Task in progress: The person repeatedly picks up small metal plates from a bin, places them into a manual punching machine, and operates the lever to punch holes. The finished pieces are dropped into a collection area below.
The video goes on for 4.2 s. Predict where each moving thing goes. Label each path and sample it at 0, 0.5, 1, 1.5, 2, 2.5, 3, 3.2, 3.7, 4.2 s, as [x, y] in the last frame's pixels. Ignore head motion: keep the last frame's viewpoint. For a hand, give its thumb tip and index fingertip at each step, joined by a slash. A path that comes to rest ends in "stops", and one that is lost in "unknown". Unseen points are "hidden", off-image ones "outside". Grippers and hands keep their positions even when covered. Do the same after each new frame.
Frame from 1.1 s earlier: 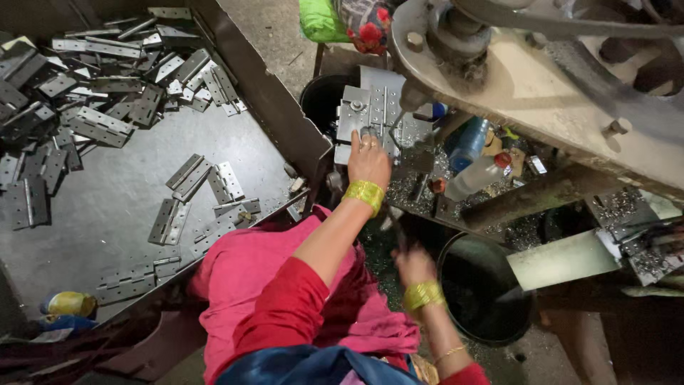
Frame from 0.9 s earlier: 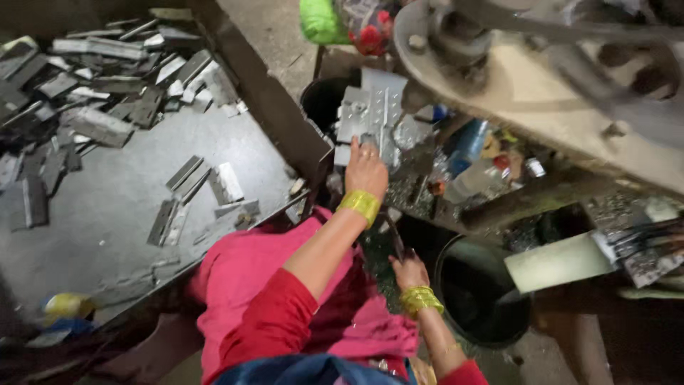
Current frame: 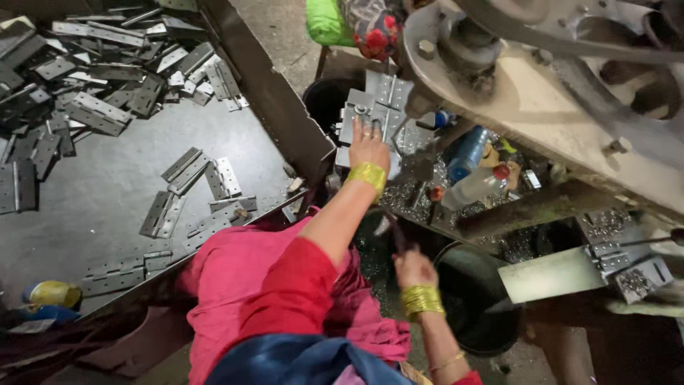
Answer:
dark metal machine lever: [399, 236] [393, 241] [419, 204] [418, 202] [401, 234] [403, 230] [393, 242] [396, 238] [401, 237] [419, 194]
steel hinge plate: hidden hidden [385, 162] [373, 160] [381, 144] [381, 133] [382, 125] [381, 124] [380, 119] [387, 117]
left hand: [382, 149]/[377, 138] [384, 139]/[380, 131] [389, 177]/[396, 169] [377, 179]/[372, 171] [386, 170]/[375, 160] [388, 160]/[377, 149] [385, 151]/[378, 139] [383, 152]/[377, 143] [376, 156]/[377, 149] [201, 172]/[189, 159]
right hand: [394, 257]/[405, 257] [391, 258]/[402, 259] [410, 222]/[413, 226] [410, 223]/[412, 229] [397, 258]/[406, 259] [395, 255]/[406, 258] [393, 254]/[405, 255] [394, 256]/[405, 255] [396, 259]/[404, 264] [422, 208]/[426, 211]

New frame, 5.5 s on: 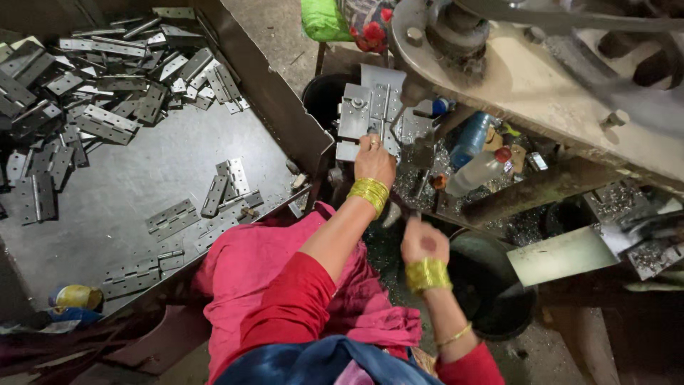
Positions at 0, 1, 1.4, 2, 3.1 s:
dark metal machine lever: [415, 212] [397, 235] [400, 233] [404, 226] [419, 198]
steel hinge plate: [385, 105] [387, 79] [389, 77] [388, 78] [383, 75]
steel hinge plate: [377, 137] [380, 111] [382, 106] [384, 107] [374, 106]
left hand: [388, 159]/[380, 159] [383, 138]/[378, 129] [387, 133]/[381, 122] [385, 130]/[381, 118] [405, 146]/[400, 133]
right hand: [406, 232]/[407, 238] [402, 247]/[412, 241] [403, 246]/[412, 236] [404, 244]/[413, 244] [411, 211]/[417, 224]

